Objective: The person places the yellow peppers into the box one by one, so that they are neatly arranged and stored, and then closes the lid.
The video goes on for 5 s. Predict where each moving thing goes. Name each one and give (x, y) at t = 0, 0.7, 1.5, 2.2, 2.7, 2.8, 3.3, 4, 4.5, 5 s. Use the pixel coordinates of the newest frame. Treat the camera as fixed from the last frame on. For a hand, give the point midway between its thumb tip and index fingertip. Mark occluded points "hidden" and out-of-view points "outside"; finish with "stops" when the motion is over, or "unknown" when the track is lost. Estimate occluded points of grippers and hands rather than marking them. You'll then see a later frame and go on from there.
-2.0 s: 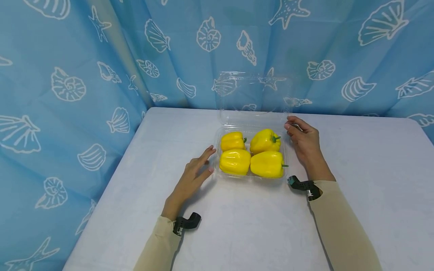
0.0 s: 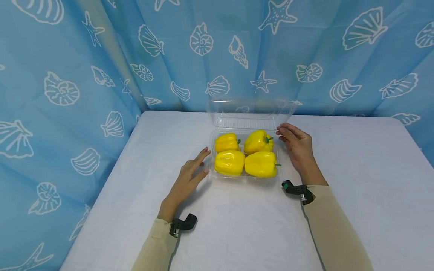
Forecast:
clear plastic clamshell box lid: (250, 113) (249, 120) (246, 139) (246, 145) (245, 148) (245, 148) (245, 150) stops
right hand: (281, 127) (282, 129) (282, 134) (282, 139) (284, 148) (284, 150) (285, 164) (281, 177) stops

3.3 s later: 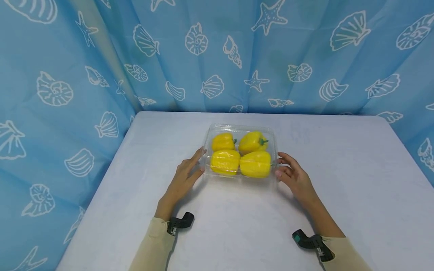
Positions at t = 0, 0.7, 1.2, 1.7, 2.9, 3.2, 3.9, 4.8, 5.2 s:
right hand: (279, 161) (275, 173) (276, 175) (275, 175) (274, 176) (275, 175) (278, 162) stops

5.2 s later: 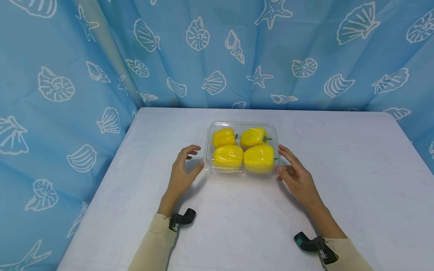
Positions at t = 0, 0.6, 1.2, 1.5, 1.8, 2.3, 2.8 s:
left hand: (206, 154) (209, 161) (210, 165) stops

